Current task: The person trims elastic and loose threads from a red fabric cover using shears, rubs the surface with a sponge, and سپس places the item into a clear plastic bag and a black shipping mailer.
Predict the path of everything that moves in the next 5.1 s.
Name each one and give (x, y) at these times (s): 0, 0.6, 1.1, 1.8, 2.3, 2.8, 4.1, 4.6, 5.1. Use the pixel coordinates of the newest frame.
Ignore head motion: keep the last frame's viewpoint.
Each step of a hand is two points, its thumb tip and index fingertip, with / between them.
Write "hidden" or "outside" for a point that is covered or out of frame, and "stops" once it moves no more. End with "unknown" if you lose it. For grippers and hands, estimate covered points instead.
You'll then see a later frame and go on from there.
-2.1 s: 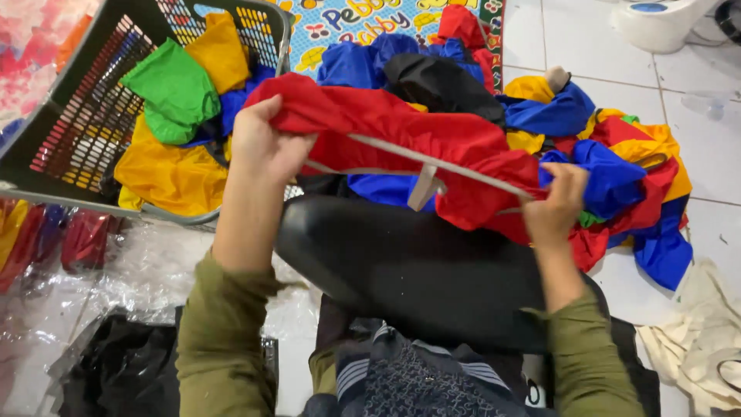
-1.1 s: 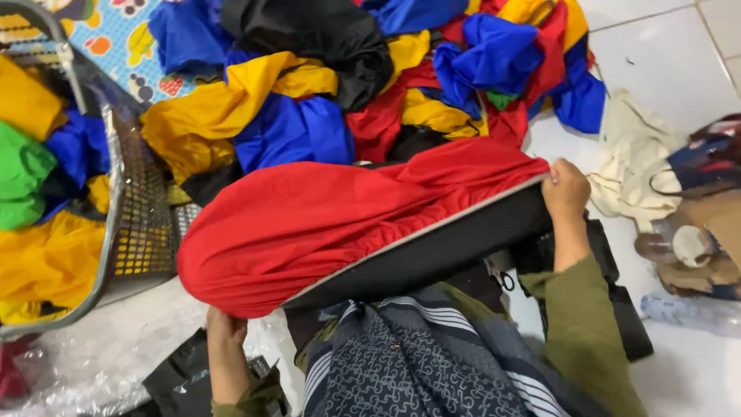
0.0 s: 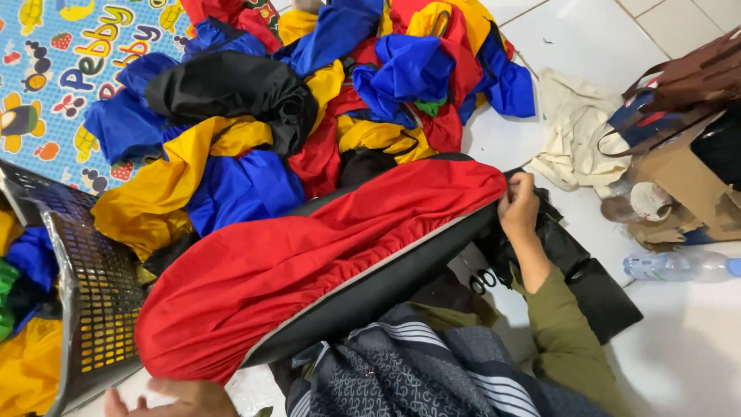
red fabric cover with elastic edge: (318, 255) (316, 239) (318, 241) (334, 242) (332, 244) (325, 249) (333, 255) (327, 262) (327, 262)
right hand: (505, 190)/(508, 185) (492, 143)/(485, 138) (478, 177)/(464, 174) (508, 223)/(489, 210) (499, 206)/(484, 190) (379, 233)/(376, 199) (505, 220)/(505, 237) (485, 292)/(486, 289) (418, 269)/(412, 258)

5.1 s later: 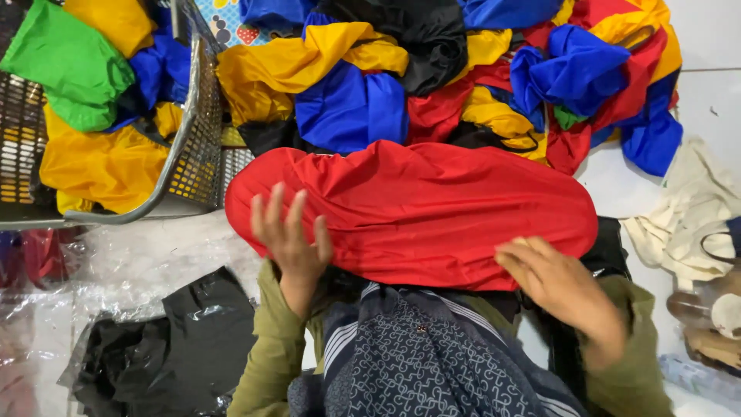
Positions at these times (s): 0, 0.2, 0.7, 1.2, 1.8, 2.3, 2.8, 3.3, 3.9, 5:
red fabric cover with elastic edge: (411, 214) (413, 204) (417, 210) (410, 218) (411, 216) (421, 214) (432, 210) (427, 213) (414, 212) (429, 210)
small yellow sponge: hidden (396, 230) (487, 181) (606, 191) (594, 175) (427, 163) (327, 182) (364, 139) (597, 199) (461, 229)
left hand: (320, 218)/(301, 197) (394, 224)/(395, 184) (370, 204)/(369, 173) (385, 218)/(369, 226) (385, 221)/(369, 226) (375, 219)/(368, 219) (280, 172)/(261, 155) (256, 198)/(249, 185) (239, 205)/(263, 201) (262, 226)/(249, 219)
right hand: (498, 267)/(493, 254) (396, 241)/(389, 226) (490, 196)/(507, 180) (593, 189)/(609, 181) (582, 172)/(596, 168) (432, 166)/(433, 156) (336, 190)/(335, 166) (361, 148)/(364, 133) (586, 196)/(599, 191) (468, 241)/(456, 230)

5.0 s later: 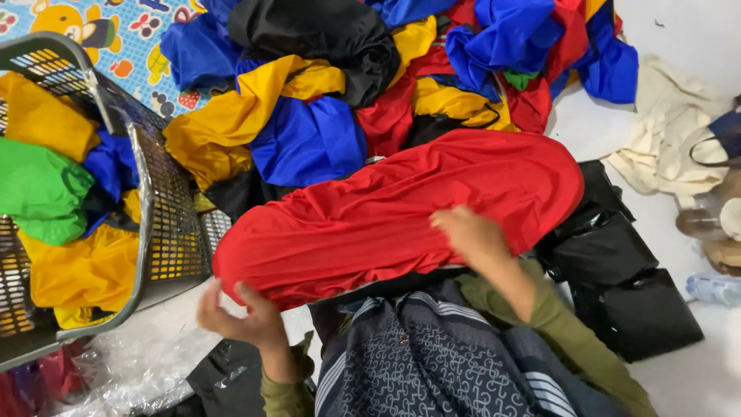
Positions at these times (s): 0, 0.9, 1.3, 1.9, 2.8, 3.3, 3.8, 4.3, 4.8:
red fabric cover with elastic edge: (399, 214) (400, 221) (399, 222) (395, 227) (394, 216) (395, 218) (387, 220) stops
small yellow sponge: (440, 220) (487, 195) (517, 152) (530, 158) (360, 245) (332, 249) (263, 242) (368, 177) (463, 118)
left hand: (239, 285)/(223, 282) (394, 298)/(377, 289) (345, 270)/(331, 250) (338, 269)/(329, 258) (372, 268)/(372, 266) (364, 274)/(368, 267) stops
right hand: (450, 230)/(436, 223) (482, 199)/(488, 178) (506, 157)/(517, 137) (519, 158)/(530, 144) (369, 236)/(360, 221) (338, 242)/(325, 233) (267, 244)/(266, 234) (223, 219)/(228, 210) (453, 126)/(462, 118)

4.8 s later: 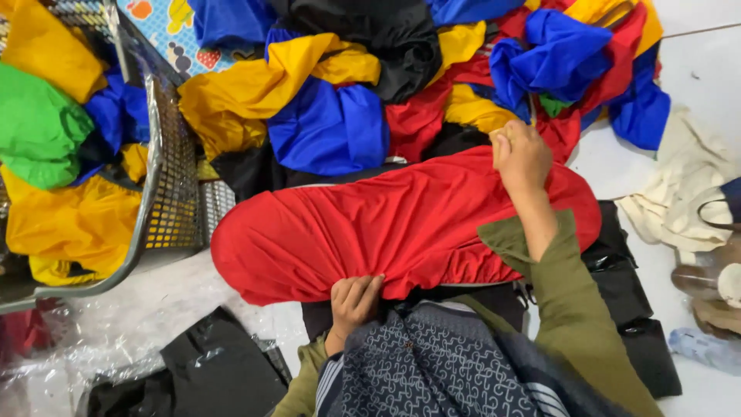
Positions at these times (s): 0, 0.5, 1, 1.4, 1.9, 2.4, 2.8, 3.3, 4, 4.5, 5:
red fabric cover with elastic edge: (405, 229) (419, 229) (422, 228) (409, 227) (404, 220) (439, 223) (453, 217) (455, 202) (386, 175) (421, 136) (378, 41)
small yellow sponge: (501, 137) (621, 193) (431, 242) (427, 245) (423, 244) (560, 229) (614, 207) (705, 169) hidden hidden hidden
left hand: (376, 282)/(382, 275) (344, 276)/(332, 267) (208, 259)/(227, 249) (209, 211)/(197, 240) (214, 188)/(204, 210) (302, 242)/(281, 221) (345, 258)/(349, 255) (262, 243)/(264, 233) (257, 243)/(263, 240) (192, 289)/(205, 255) unknown
right hand: (489, 143)/(499, 137) (612, 187)/(618, 185) (427, 248)/(430, 231) (418, 252)/(425, 230) (417, 253)/(420, 235) (560, 235)/(548, 208) (625, 218)/(617, 210) (695, 156)/(696, 154) (480, 146)/(488, 149) (638, 58)/(681, 67) outside

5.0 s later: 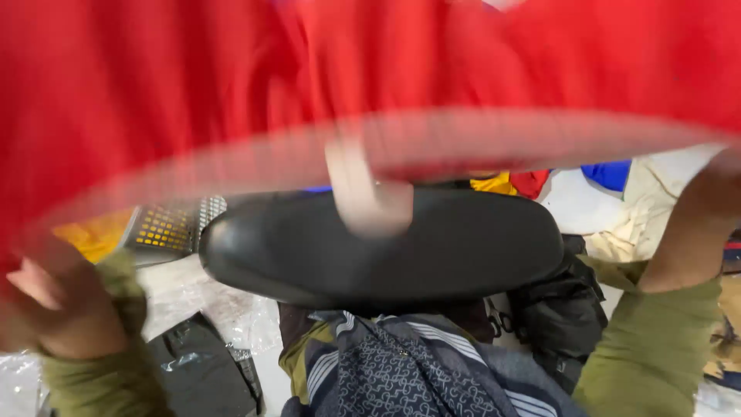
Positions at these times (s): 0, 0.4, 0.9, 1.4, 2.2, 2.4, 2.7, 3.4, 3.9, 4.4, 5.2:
red fabric cover with elastic edge: (370, 81) (378, 214) (371, 232) (369, 229) (375, 227) (374, 230) (380, 228) (386, 227) (373, 231) (390, 235) (400, 233)
small yellow sponge: hidden (609, 219) (574, 285) (539, 256) (551, 275) (567, 281) (590, 287) (590, 249) (532, 222) (455, 239) (401, 241)
right hand: (716, 157)/(726, 147) (598, 214)/(593, 219) (545, 296)/(557, 272) (523, 253)/(535, 246) (541, 273)/(539, 254) (563, 269)/(554, 270) (571, 292)/(588, 266) (574, 249)/(595, 247) (516, 228)/(536, 221) (452, 241)/(462, 233) (402, 244)/(410, 233)

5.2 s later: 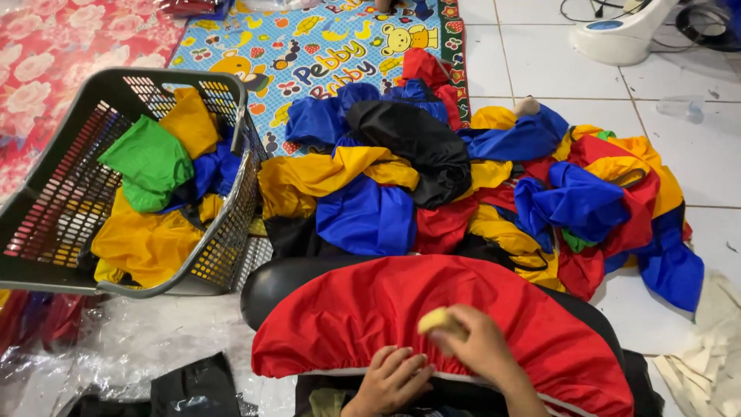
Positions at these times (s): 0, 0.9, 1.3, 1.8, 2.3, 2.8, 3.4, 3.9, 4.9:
red fabric cover with elastic edge: (440, 315) (429, 323) (431, 319) (438, 324) (441, 320) (448, 321) (461, 321) (460, 320) (456, 331)
small yellow sponge: (439, 323) (364, 340) (330, 330) (288, 315) (396, 370) (389, 351) (382, 330) (398, 322) outside
left hand: (433, 381)/(433, 368) (360, 351)/(353, 354) (357, 352)/(343, 355) (354, 356)/(346, 352) (258, 349)/(263, 343) (341, 346)/(315, 330) (427, 368)/(422, 334) (426, 367)/(416, 338) outside/(539, 403)
right hand: (440, 327)/(449, 317) (366, 339)/(368, 325) (327, 325)/(341, 317) (293, 321)/(306, 311) (399, 374)/(401, 356) (345, 379)/(337, 360) (385, 338)/(389, 314) (396, 327)/(403, 313) outside

